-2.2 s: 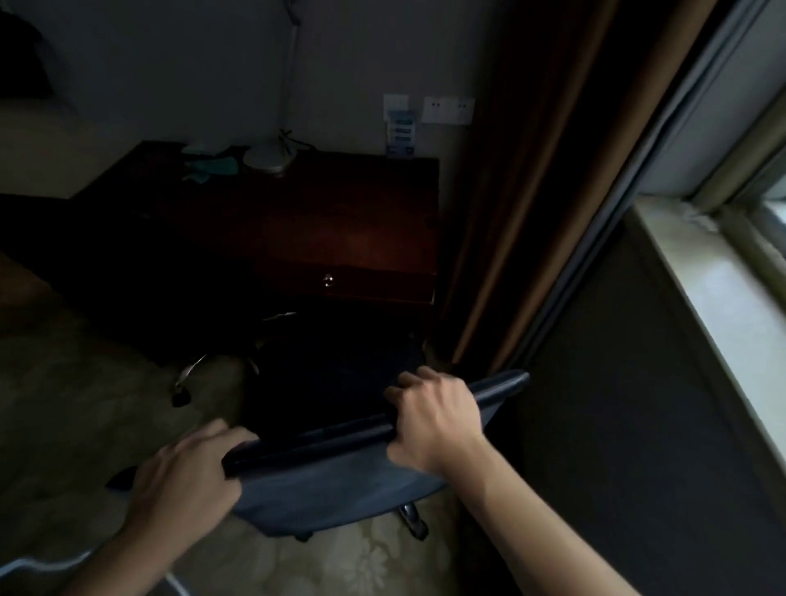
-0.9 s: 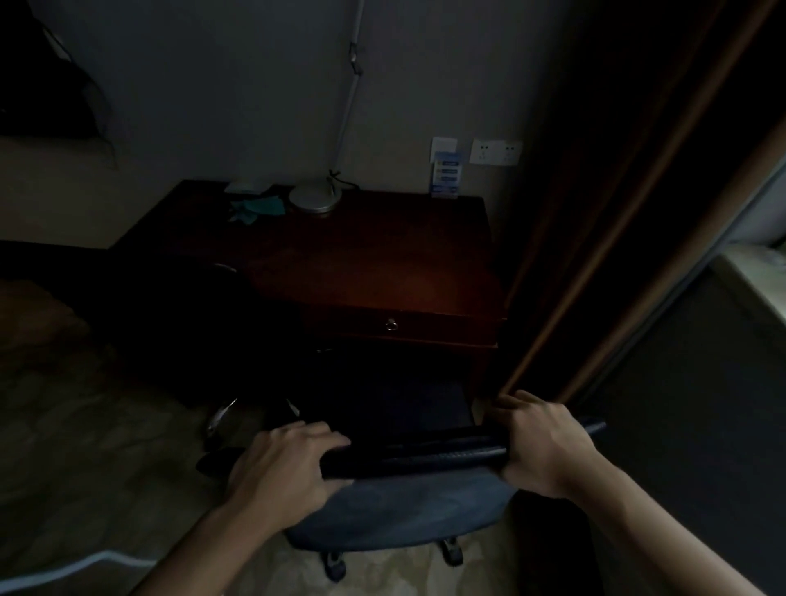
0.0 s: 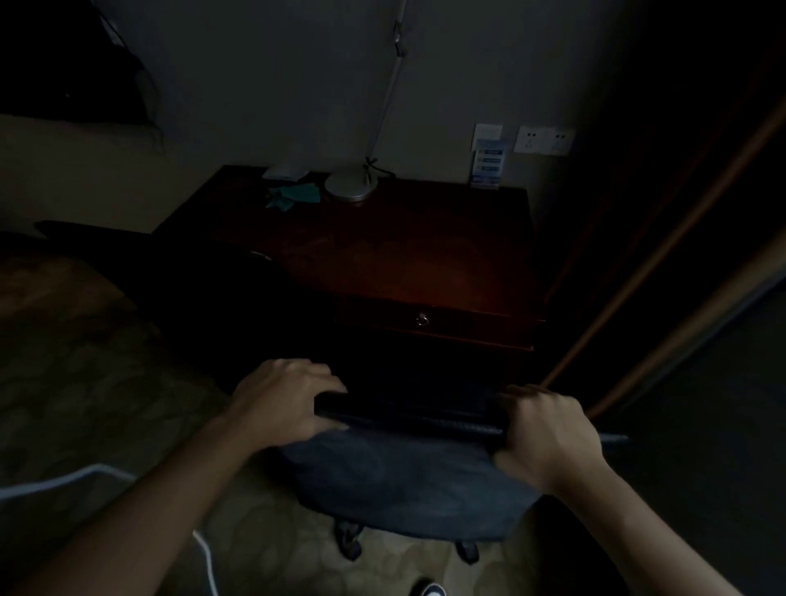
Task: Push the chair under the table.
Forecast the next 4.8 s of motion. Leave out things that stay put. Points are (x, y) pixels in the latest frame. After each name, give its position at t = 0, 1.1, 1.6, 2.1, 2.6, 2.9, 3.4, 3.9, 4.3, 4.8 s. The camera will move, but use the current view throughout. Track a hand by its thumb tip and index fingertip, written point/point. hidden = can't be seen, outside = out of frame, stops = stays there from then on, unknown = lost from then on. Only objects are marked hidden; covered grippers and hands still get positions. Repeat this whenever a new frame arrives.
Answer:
dark blue-grey office chair: (415, 467) (450, 560) (399, 474) (364, 523) (367, 473) (371, 433) (386, 403) (387, 463) (387, 495) (366, 395)
left hand: (353, 424)/(351, 392) (368, 525)/(360, 485) (338, 430)/(333, 401) (315, 486)/(308, 451) (322, 436)/(311, 401) (329, 397)/(315, 366) (359, 370)/(342, 346) (339, 447)/(324, 419) (341, 469)/(326, 440) (328, 354)/(315, 324)
right hand: (495, 449)/(495, 421) (530, 528)/(518, 486) (488, 463)/(479, 424) (463, 516)/(462, 451) (460, 464)/(467, 447) (453, 404)/(455, 379) (475, 366)/(473, 328) (482, 448)/(475, 415) (495, 482)/(484, 446) (442, 362)/(444, 349)

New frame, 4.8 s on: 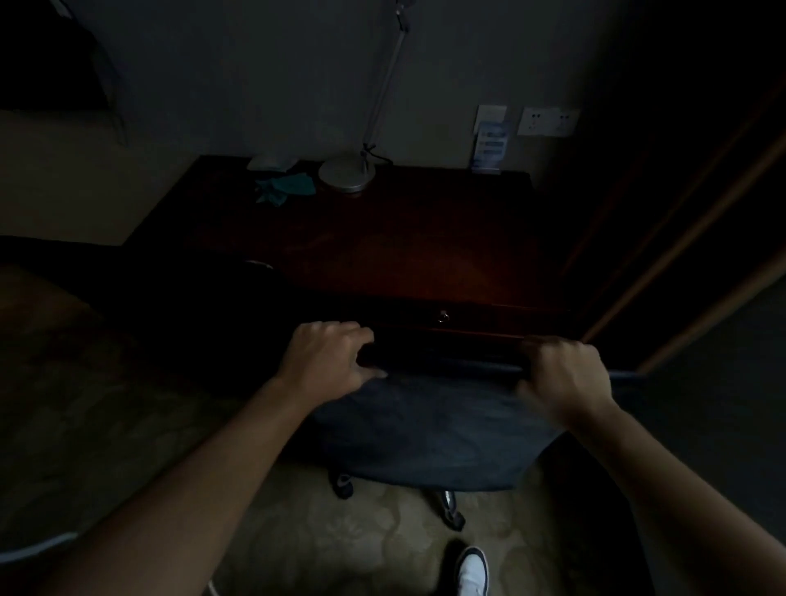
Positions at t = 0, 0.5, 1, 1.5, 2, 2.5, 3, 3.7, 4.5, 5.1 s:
dark blue-grey office chair: (436, 420) (457, 423) (451, 406) (443, 414) (434, 462) (454, 436) (460, 438) (449, 434) (448, 430) (427, 444)
left hand: (387, 378)/(366, 344) (405, 382)/(384, 355) (418, 339)/(395, 313) (404, 391)/(380, 366) (356, 477)/(348, 453) (413, 401)/(390, 375) (408, 387)/(384, 363) (413, 393)/(387, 371) (440, 447)/(419, 411) (248, 353)/(242, 317)
right hand: (517, 378)/(515, 362) (543, 365)/(534, 344) (543, 322)/(553, 316) (535, 371)/(529, 347) (534, 485)/(516, 448) (560, 398)/(553, 383) (555, 386)/(548, 369) (556, 395)/(543, 360) (574, 418)/(559, 369) (299, 374)/(303, 339)

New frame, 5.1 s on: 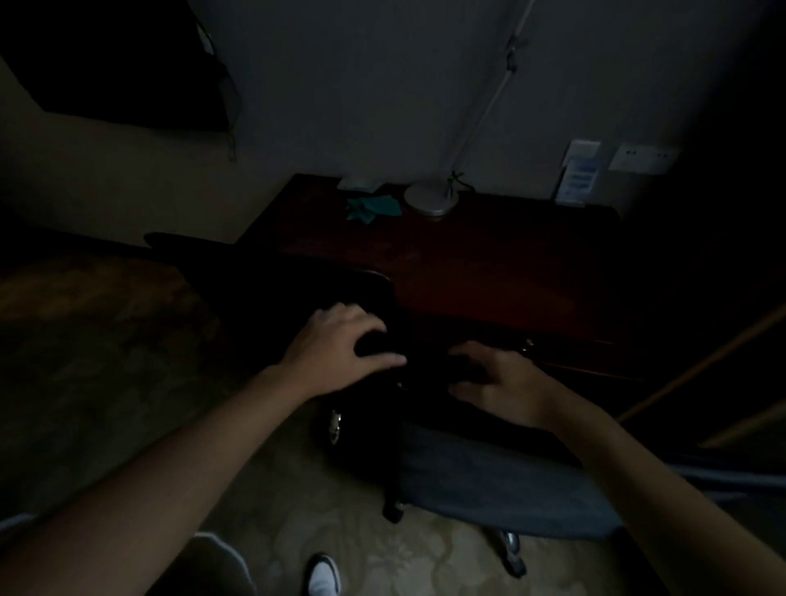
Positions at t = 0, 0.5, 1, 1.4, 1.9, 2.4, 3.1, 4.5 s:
black office chair: (289, 313) (305, 316) (310, 344) (328, 325) (325, 329) (316, 337) (298, 398) (303, 328)
left hand: (399, 363)/(384, 328) (240, 276)/(241, 267) (221, 303)/(211, 308) (256, 270)/(262, 269) (254, 274)/(262, 265) (256, 294)/(235, 281) (237, 354)/(232, 338) (247, 278)/(239, 257)
right hand: (448, 389)/(442, 355) (351, 297)/(367, 257) (355, 318)/(361, 298) (384, 290)/(391, 266) (379, 295)/(389, 269) (366, 309)/(376, 282) (365, 394)/(379, 361) (339, 295)/(357, 266)

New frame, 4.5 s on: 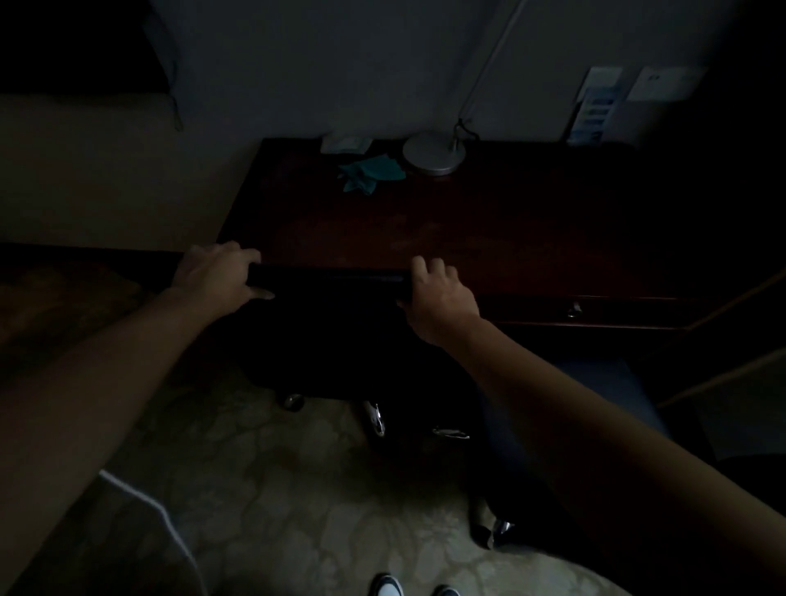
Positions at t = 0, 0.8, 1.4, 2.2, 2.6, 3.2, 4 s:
dark blue-grey office chair: (565, 479) outside outside outside outside outside (783, 266)
black office chair: (332, 334) (309, 329) stops
left hand: (275, 297)/(256, 271) outside outside/(759, 537) (673, 395)/(637, 350) (639, 346)/(610, 307) (589, 348)/(568, 316) (598, 294)/(588, 268)
right hand: (398, 302)/(413, 262) outside outside outside outside (725, 370)/(739, 332) (730, 287)/(748, 265)

